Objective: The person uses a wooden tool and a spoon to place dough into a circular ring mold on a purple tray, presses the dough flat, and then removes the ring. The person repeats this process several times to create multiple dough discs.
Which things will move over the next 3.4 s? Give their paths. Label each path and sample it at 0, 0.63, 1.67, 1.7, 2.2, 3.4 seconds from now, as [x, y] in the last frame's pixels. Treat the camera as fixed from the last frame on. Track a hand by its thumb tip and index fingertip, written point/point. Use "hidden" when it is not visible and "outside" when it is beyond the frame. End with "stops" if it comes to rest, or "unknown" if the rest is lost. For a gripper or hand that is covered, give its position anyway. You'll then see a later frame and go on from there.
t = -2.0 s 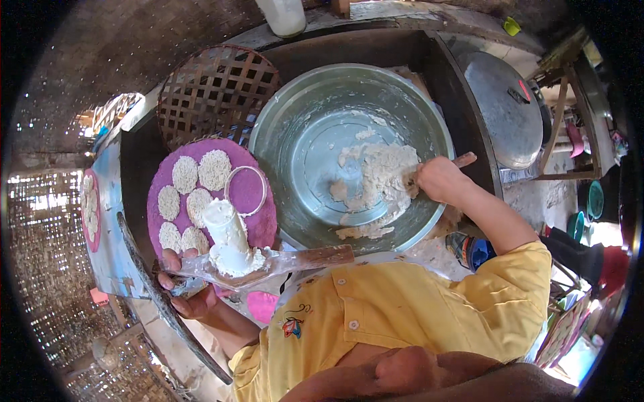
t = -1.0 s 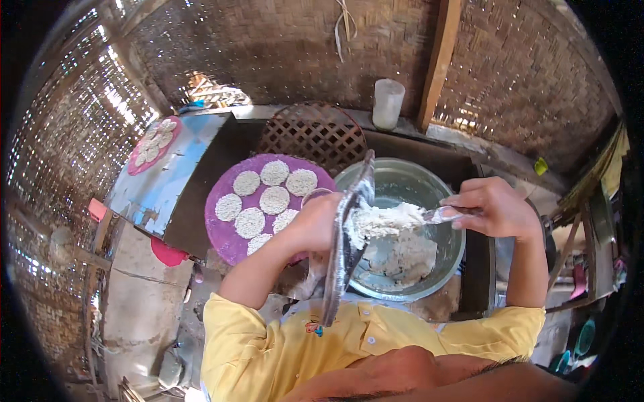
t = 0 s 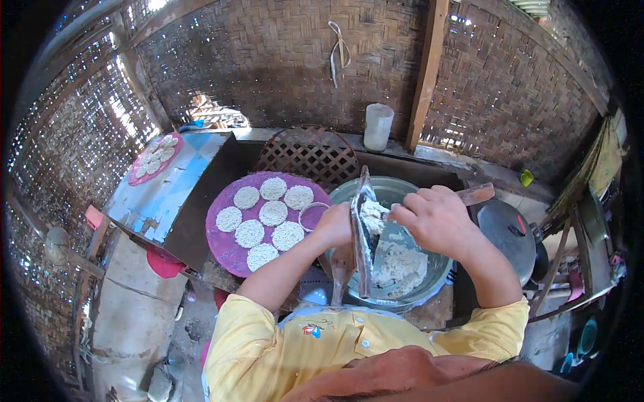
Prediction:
wooden spoon (flat dough spatula): [438, 204] [432, 198] [412, 177] [409, 184] [414, 215] hidden
dark wooden dough press barrel with handles: [363, 231] [358, 227] [352, 214] [360, 211] [364, 211] [273, 225]
wooden press plunger with white peg: [341, 266] [336, 264] [340, 260] [345, 257] [353, 257] [330, 216]
left hand: [366, 223]/[358, 214] [361, 222]/[356, 215] [356, 208]/[354, 200] [358, 207]/[357, 199] [365, 208]/[365, 189] [291, 252]/[300, 222]
right hand: [414, 219]/[418, 217] [407, 210]/[412, 207] [438, 204]/[444, 195] [431, 207]/[436, 198] [413, 219]/[419, 216] [320, 230]/[332, 192]

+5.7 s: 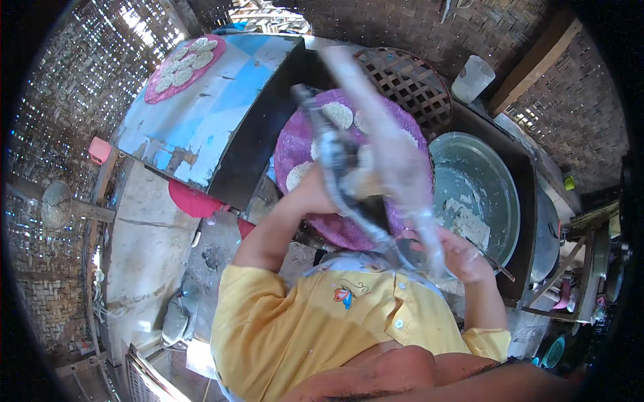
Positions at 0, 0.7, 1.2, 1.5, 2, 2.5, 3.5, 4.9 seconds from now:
dark wooden dough press barrel with handles: [347, 181] [401, 208] [386, 205] [397, 194] [382, 209] [392, 215] [430, 282] hidden
wooden press plunger with white peg: [397, 166] [454, 188] [433, 190] [437, 182] [421, 208] [428, 212] [438, 266] hidden
white ring mold: [381, 218] [381, 218] [381, 218] [381, 218] [381, 218] [381, 218] [259, 192] [308, 210]
left hand: [374, 201]/[375, 170] [389, 120]/[413, 100] [341, 101]/[372, 109] [353, 90]/[376, 107] [347, 113]/[364, 136] [354, 114]/[376, 139] [271, 208]/[251, 185] [308, 121]/[308, 107]
right hand: [459, 252]/[417, 225] [492, 220]/[442, 242] [466, 227]/[443, 238] [464, 223]/[446, 217] [449, 246]/[435, 243] [453, 259]/[445, 245] [451, 310]/[449, 281] [421, 214]/[430, 202]

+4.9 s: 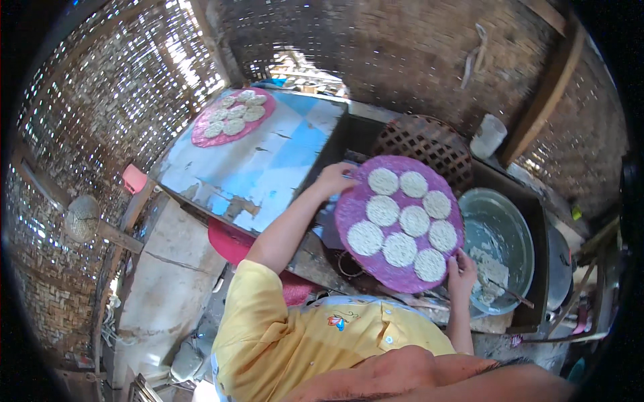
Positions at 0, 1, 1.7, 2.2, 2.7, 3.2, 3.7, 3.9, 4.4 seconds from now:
round purple mat with ten dough discs: [399, 223] [329, 131] [282, 123] stops
round purple mat: hidden hidden hidden [256, 241] [252, 232] [229, 229] [323, 195] [370, 205] [403, 220]
left hand: [356, 184]/[355, 170] [275, 106]/[285, 97] [209, 119]/[206, 112] [233, 241]/[225, 249] [241, 232]/[237, 234] [182, 229]/[185, 222] [354, 200]/[358, 183] [315, 220]/[323, 206] [345, 283]/[353, 270]
right hand: [452, 261]/[459, 251] [401, 141]/[400, 123] [369, 136]/[370, 123] [438, 177]/[434, 159] [473, 245]/[472, 225] [459, 287]/[459, 265] [383, 202]/[395, 169] [424, 195]/[434, 173] [456, 222]/[464, 205]

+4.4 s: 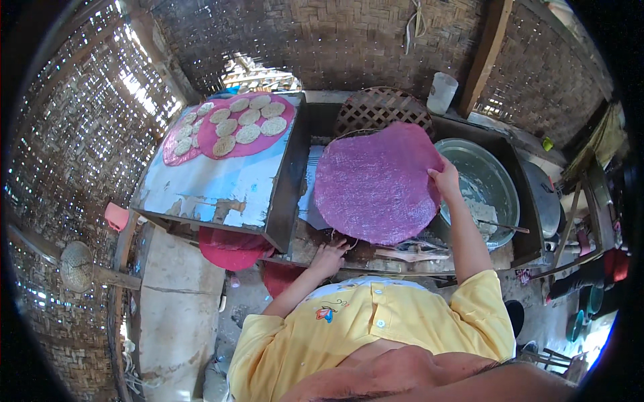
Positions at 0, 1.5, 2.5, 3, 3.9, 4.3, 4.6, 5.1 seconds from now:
dark wooden dough press barrel with handles: [415, 245] [416, 255] [397, 201] [381, 195] [401, 186] [420, 177] [456, 197] [476, 206]
wooden press plunger with white peg: [411, 255] [410, 265] [409, 188] [390, 183] [415, 175] [432, 168] [469, 194] [526, 212]
white ring mold: [344, 239] [384, 210] stops
left hand: [342, 260]/[346, 246] [369, 226]/[380, 222] [329, 133]/[365, 124] [313, 129]/[350, 125] [377, 162]/[390, 185] [403, 193]/[400, 170] [443, 201]/[440, 195] [467, 207]/[465, 200]
right hand: [429, 173]/[433, 157] [434, 285]/[440, 268] [436, 198]/[429, 221] [416, 201]/[417, 221] [435, 200]/[429, 215] [444, 203]/[425, 217] [470, 179]/[471, 176] [522, 200]/[529, 184]

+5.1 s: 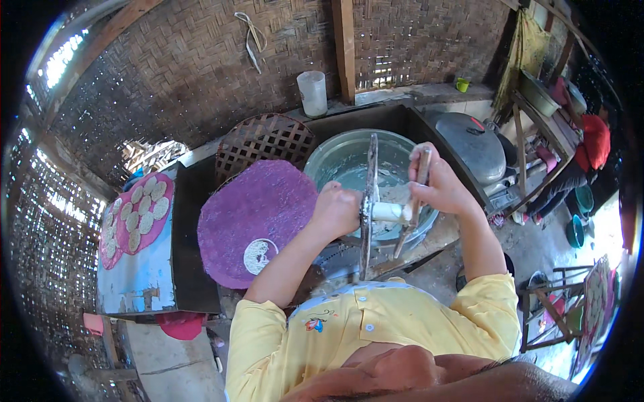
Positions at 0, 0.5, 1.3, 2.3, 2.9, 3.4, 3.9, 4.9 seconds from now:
wooden spoon (flat dough spatula): hidden hidden [436, 195] [433, 180] [427, 131] [434, 128] [417, 140] [432, 137]
dark wooden dough press barrel with handles: [368, 207] [317, 184] [277, 204] [327, 203] [349, 204] [341, 193] [327, 180] [353, 184]
wooden press plunger with white peg: [412, 205] [386, 169] [343, 203] hidden [342, 241] [339, 232] [335, 226] [339, 232]
left hand: [357, 213]/[353, 206] [340, 174]/[337, 158] [305, 200]/[294, 192] [335, 204]/[325, 186] [354, 194]/[344, 189] [343, 188]/[338, 184] [347, 176]/[346, 166] [353, 182]/[343, 182]
right hand: [416, 182]/[419, 157] [415, 179]/[416, 164] [437, 206]/[438, 206] [441, 188]/[438, 186] [410, 160]/[406, 146] [432, 134]/[439, 128] [415, 149]/[421, 142] [399, 161]/[406, 158]

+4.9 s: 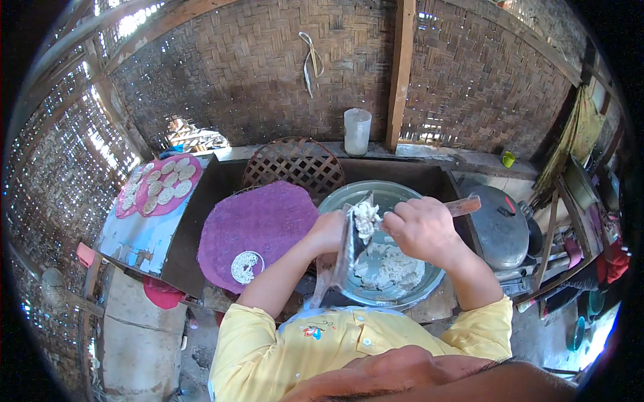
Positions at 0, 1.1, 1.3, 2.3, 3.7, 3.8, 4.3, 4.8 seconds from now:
wooden spoon (flat dough spatula): [428, 213] [431, 204] [430, 205] [411, 200] [415, 224] [416, 228] [399, 243] [409, 259]
dark wooden dough press barrel with handles: [354, 233] [337, 222] [341, 225] [369, 206] [358, 202] [337, 190] [315, 178] [359, 204]
wooden press plunger with white peg: [325, 273] [327, 265] [323, 269] [356, 248] [365, 238] [361, 231] [362, 225] [382, 216]
left hand: [354, 232]/[346, 228] [350, 220]/[353, 209] [350, 226]/[344, 222] [368, 191]/[364, 180] [365, 188]/[371, 182] [355, 183]/[361, 175] [330, 186]/[334, 180] [361, 185]/[370, 185]
right hand: [396, 227]/[404, 225] [440, 208]/[445, 199] [433, 211]/[439, 203] [417, 216]/[424, 212] [423, 229]/[428, 228] [424, 236]/[428, 232] [402, 252]/[404, 248] [407, 261]/[410, 263]

